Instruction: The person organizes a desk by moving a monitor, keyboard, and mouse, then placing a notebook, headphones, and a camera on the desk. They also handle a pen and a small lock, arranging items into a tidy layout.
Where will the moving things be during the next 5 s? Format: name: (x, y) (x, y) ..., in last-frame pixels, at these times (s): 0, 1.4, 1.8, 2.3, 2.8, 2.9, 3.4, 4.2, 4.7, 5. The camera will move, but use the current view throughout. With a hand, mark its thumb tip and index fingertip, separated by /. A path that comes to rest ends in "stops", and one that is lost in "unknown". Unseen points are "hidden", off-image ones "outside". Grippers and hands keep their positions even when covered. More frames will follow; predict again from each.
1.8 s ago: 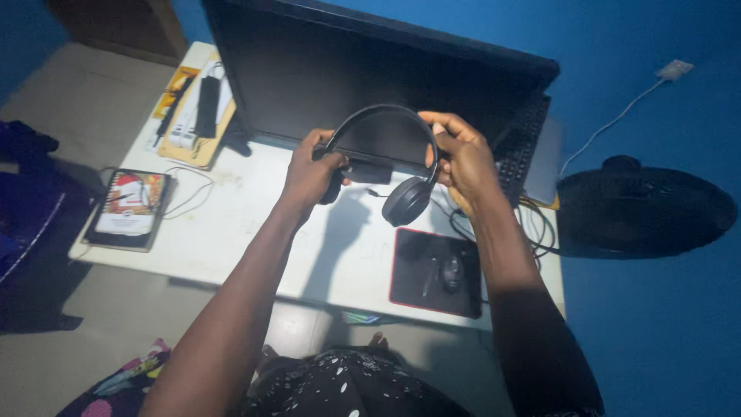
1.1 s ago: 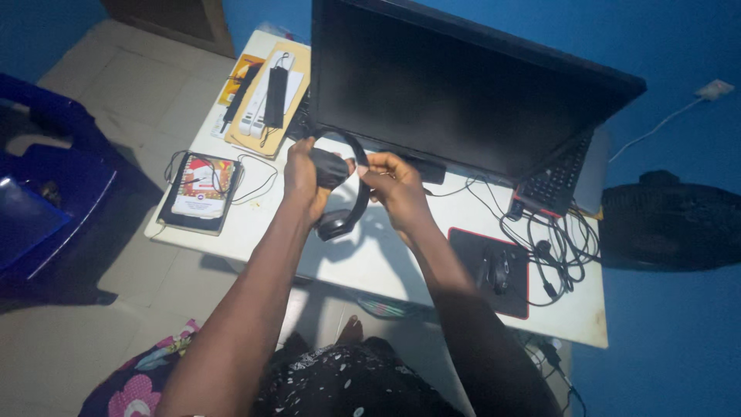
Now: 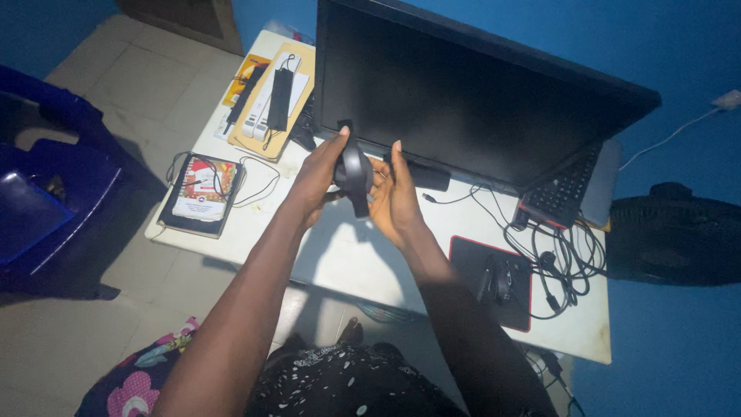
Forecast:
black headphones: (353, 171) (191, 154) (196, 162) (203, 174) stops
left hand: (343, 135)/(352, 143) (216, 167)/(171, 150) (217, 112)/(173, 86) (312, 102)/(281, 59) (360, 102)/(334, 59) (361, 106)/(339, 65) (361, 103)/(345, 60) (334, 129)/(327, 85) (332, 106)/(323, 68) (270, 109)/(256, 76)
right hand: (401, 147)/(357, 159) (329, 160)/(318, 175) (343, 139)/(332, 151) (425, 128)/(410, 133) (486, 127)/(468, 130) (493, 126)/(475, 129) (505, 143)/(487, 144) (486, 177)/(471, 175) (521, 149)/(506, 149) (424, 141)/(419, 138)

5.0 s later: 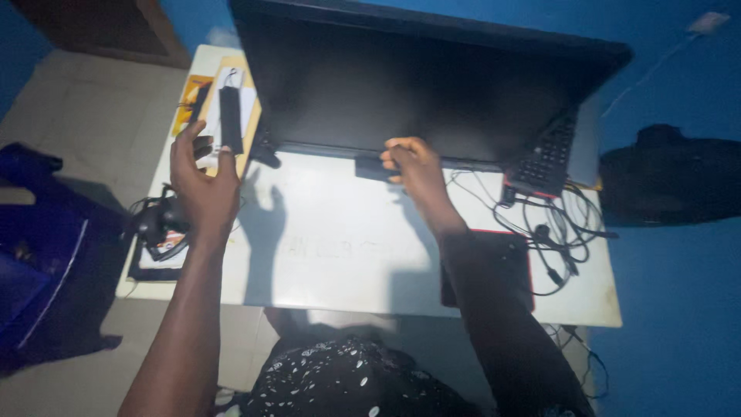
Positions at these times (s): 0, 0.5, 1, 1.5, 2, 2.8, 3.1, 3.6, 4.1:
black game controller: (264, 148) (277, 152) (276, 152) (273, 175) (293, 213) (306, 223) (314, 216) (334, 227) (394, 240)
left hand: (225, 153)/(202, 123) (159, 146)/(147, 113) (177, 145)/(171, 110) (210, 172)/(197, 126) (237, 197)/(224, 160) (244, 238)/(236, 204) (265, 241)/(270, 227) (316, 233)/(314, 217) (382, 239)/(382, 252)
right hand: (394, 150)/(389, 146) (286, 175)/(295, 166) (269, 174)/(275, 165) (281, 203)/(284, 186) (315, 240)/(312, 222) (298, 250)/(322, 227) (304, 243)/(312, 231) (309, 257)/(337, 240) (378, 280)/(398, 228)

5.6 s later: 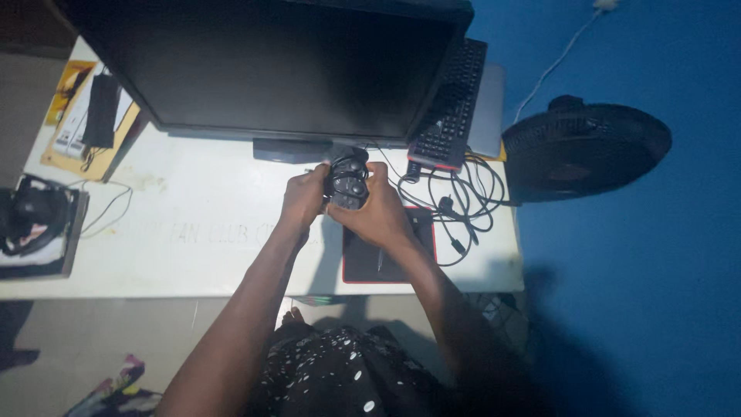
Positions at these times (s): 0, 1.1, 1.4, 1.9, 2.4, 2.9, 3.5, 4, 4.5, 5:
black game controller: (347, 178) (177, 186) (174, 189) (155, 174) (151, 181) (128, 202) (128, 208) (118, 191) (105, 187) (109, 192)
left hand: (325, 163)/(338, 182) (60, 176)/(114, 188) (37, 177)/(92, 192) (87, 217)/(28, 175) (95, 197)/(65, 182) (84, 213)/(37, 207) (85, 251)/(77, 234) (66, 231)/(72, 214) (59, 224)/(31, 176) (74, 213)/(41, 162)
right hand: (329, 208)/(365, 167) (94, 201)/(142, 167) (61, 189)/(79, 197) (57, 170)/(70, 176) (94, 186)/(111, 188) (107, 218)/(127, 224) (102, 232)/(123, 236) (113, 234)/(135, 236) (119, 227)/(132, 230) (129, 223)/(137, 222)

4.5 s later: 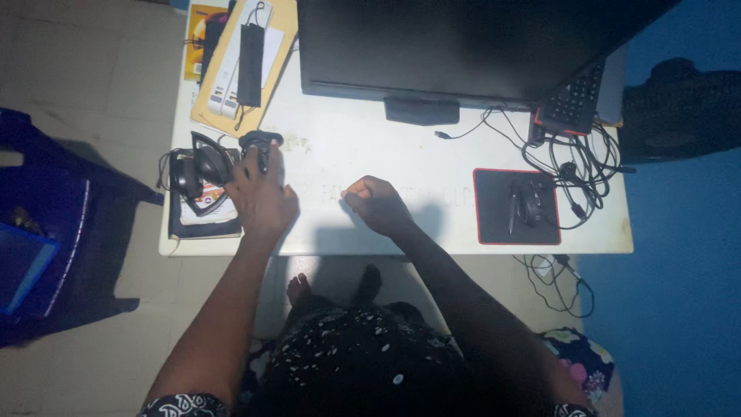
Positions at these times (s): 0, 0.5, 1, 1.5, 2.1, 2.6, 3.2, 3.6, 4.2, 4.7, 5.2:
clear pen with black cap: (513, 212) (513, 212) (513, 212) (513, 212) (513, 212) (500, 198) (499, 162) (483, 143) (312, 150) (241, 160) (236, 144)
left hand: (289, 191)/(272, 143) (312, 181)/(294, 130) (424, 167)/(412, 128) (504, 181)/(497, 144) (554, 185)/(550, 155) (559, 200)/(549, 173) (571, 182)/(569, 181) (572, 163)/(563, 163) (367, 176)/(359, 168) (264, 181)/(257, 174) (264, 163)/(246, 146)
right hand: (347, 196)/(351, 199) (366, 193)/(366, 192) (494, 174)/(492, 168) (572, 181)/(567, 177) (573, 203)/(574, 200) (538, 217)/(542, 216) (573, 194)/(569, 192) (573, 180)/(571, 178) (477, 184)/(473, 181) (402, 180)/(397, 180) (403, 185)/(401, 185)

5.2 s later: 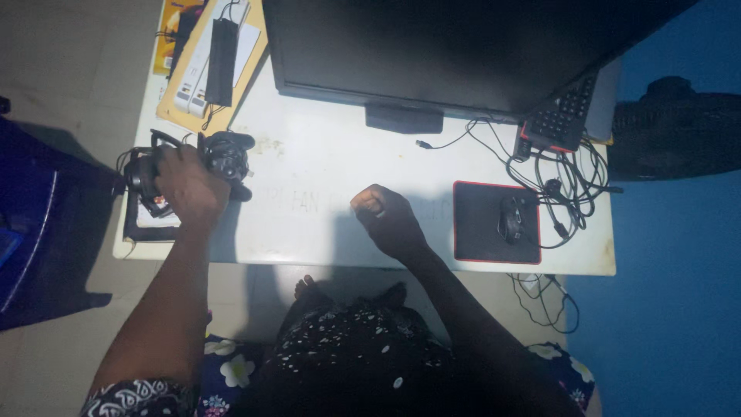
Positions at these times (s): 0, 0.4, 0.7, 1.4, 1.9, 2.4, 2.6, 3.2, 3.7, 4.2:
black computer mouse: (512, 219) (512, 219) (512, 219) (512, 219) (512, 219) (533, 221) (537, 223) (578, 238) (578, 238) (571, 233)
black mouse pad with red edge: (497, 222) (497, 222) (497, 222) (497, 222) (497, 222) (497, 222) (497, 222) (499, 222) (511, 234) (495, 225)
left hand: (214, 173)/(192, 154) (273, 148)/(252, 106) (360, 130)/(348, 76) (502, 166)/(498, 117) (533, 185)/(530, 142) (534, 198)/(529, 156) (532, 203)/(527, 163) (523, 207)/(517, 172) (519, 225)/(504, 193) (502, 255)/(469, 238)
right hand: (357, 207)/(357, 206) (389, 171)/(389, 168) (449, 144)/(451, 133) (579, 158)/(585, 146) (567, 192)/(572, 185) (535, 235)/(566, 207) (532, 234)/(554, 211) (549, 232)/(560, 220) (555, 218)/(565, 205) (527, 243)/(550, 224)

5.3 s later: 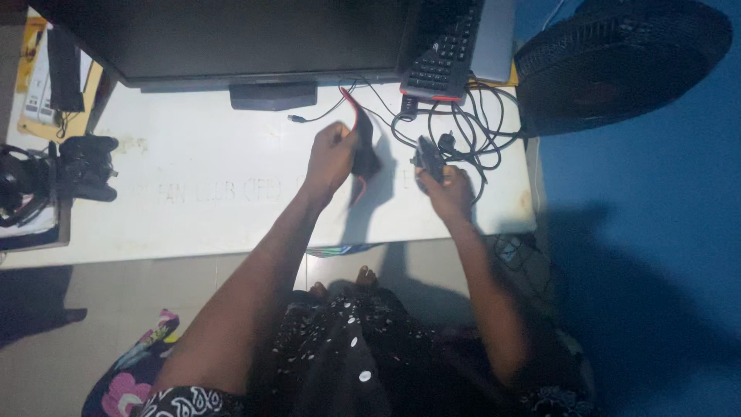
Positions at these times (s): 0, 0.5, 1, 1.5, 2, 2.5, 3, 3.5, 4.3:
black computer mouse: (430, 160) (483, 165) (421, 155) (418, 171) (496, 144) (416, 183) (416, 191) (416, 195) (428, 207)
black mouse pad with red edge: (362, 146) (408, 130) (361, 84) (354, 105) (413, 189) (399, 194) (400, 193) (406, 202) (406, 202)
left hand: (355, 134)/(352, 151) (387, 99)/(387, 107) (348, 91)/(351, 99) (343, 97)/(347, 100) (386, 207)/(381, 210) (370, 211)/(371, 205) (385, 232)/(375, 222) (358, 186)/(342, 147) (312, 154)/(281, 110)
right hand: (418, 170)/(435, 172) (475, 172)/(477, 183) (418, 163)/(423, 176) (420, 165)/(419, 164) (494, 148)/(500, 156) (408, 196)/(432, 187) (403, 208)/(430, 192) (429, 183)/(446, 175) (401, 133)/(410, 120)

